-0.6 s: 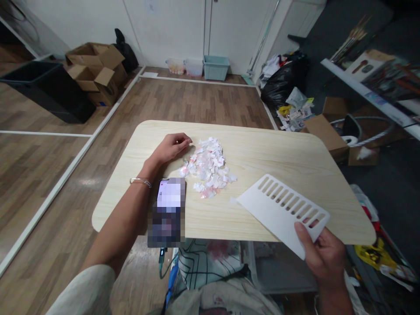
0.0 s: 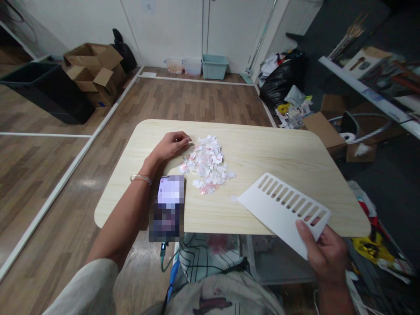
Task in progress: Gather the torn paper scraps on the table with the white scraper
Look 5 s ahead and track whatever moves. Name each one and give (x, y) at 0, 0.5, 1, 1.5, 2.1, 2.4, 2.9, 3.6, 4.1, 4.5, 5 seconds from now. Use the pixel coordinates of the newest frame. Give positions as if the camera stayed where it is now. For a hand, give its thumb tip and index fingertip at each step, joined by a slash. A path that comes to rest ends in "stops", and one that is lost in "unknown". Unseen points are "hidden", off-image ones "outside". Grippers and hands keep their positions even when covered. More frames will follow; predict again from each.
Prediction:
white slotted plastic scraper: (284, 212) (297, 219) (325, 234) (324, 227) (273, 197) (268, 190) (259, 197) (253, 196) (258, 192) (256, 202) (254, 198)
right hand: (291, 218)/(292, 223) (306, 225)/(308, 228) (333, 236)/(341, 236) (332, 227)/(341, 237) (279, 202)/(284, 211) (275, 197)/(278, 204) (268, 204)/(268, 211) (264, 205)/(264, 208) (264, 201)/(264, 204) (267, 205)/(266, 208) (263, 205)/(262, 209)

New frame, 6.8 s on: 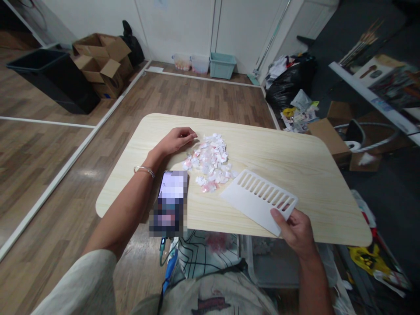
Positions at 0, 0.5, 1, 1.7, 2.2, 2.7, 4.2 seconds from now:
white slotted plastic scraper: (260, 199) (262, 201) (261, 199) (248, 124) (221, 134) (227, 146) (261, 172)
pile of torn paper scraps: (209, 162) (209, 162) (209, 162) (209, 162) (209, 162) (211, 168) (216, 174)
left hand: (197, 136)/(194, 140) (196, 136)/(194, 140) (196, 136)/(194, 140) (193, 131)/(192, 137) (176, 121)/(177, 126) (177, 124)/(178, 129) (179, 126)/(179, 131)
right hand: (268, 209)/(271, 219) (274, 209)/(274, 218) (272, 208)/(272, 216) (254, 131)/(253, 131) (223, 136)/(226, 134) (244, 142)/(235, 142) (266, 179)/(262, 173)

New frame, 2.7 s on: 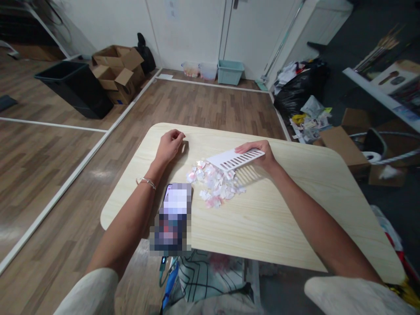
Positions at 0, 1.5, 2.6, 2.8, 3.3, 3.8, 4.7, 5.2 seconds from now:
white slotted plastic scraper: (234, 159) (269, 188) (300, 224) (302, 229) (298, 227) (297, 239) (315, 244) (316, 251)
pile of torn paper scraps: (216, 182) (221, 188) stops
right hand: (251, 157)/(241, 155) (275, 197)/(270, 190) (314, 230)/(308, 220) (318, 234)/(311, 224) (310, 235)/(308, 224) (310, 247)/(309, 235) (327, 255)/(329, 241) (328, 260)/(328, 250)

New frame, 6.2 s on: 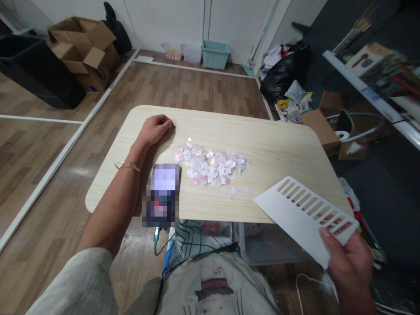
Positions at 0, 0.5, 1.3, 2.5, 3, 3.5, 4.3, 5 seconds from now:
white slotted plastic scraper: (306, 216) (307, 225) (281, 196) (305, 218) (315, 223) (327, 229) (289, 196) (292, 199)
right hand: (312, 221)/(318, 215) (321, 230)/(322, 221) (290, 200)/(291, 196) (314, 221)/(317, 215) unknown

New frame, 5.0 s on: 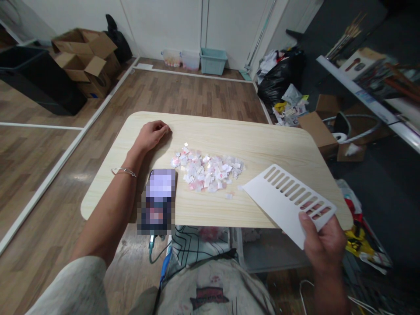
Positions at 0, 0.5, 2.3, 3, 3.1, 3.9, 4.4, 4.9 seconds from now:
white slotted plastic scraper: (289, 202) hidden (284, 205) (297, 226) (299, 228) (301, 235) (273, 206) (273, 204)

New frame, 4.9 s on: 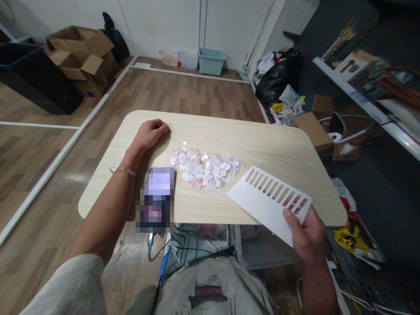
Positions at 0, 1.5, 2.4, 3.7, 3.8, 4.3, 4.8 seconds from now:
white slotted plastic scraper: (270, 201) (253, 224) (284, 204) (280, 200) (280, 200) (294, 208) (299, 221)
right hand: (281, 206)/(282, 198) (267, 229)/(265, 227) (290, 214)/(295, 209) (286, 207)/(292, 203) (286, 208)/(292, 205) (299, 215)/(305, 213) (310, 227)/(316, 222)

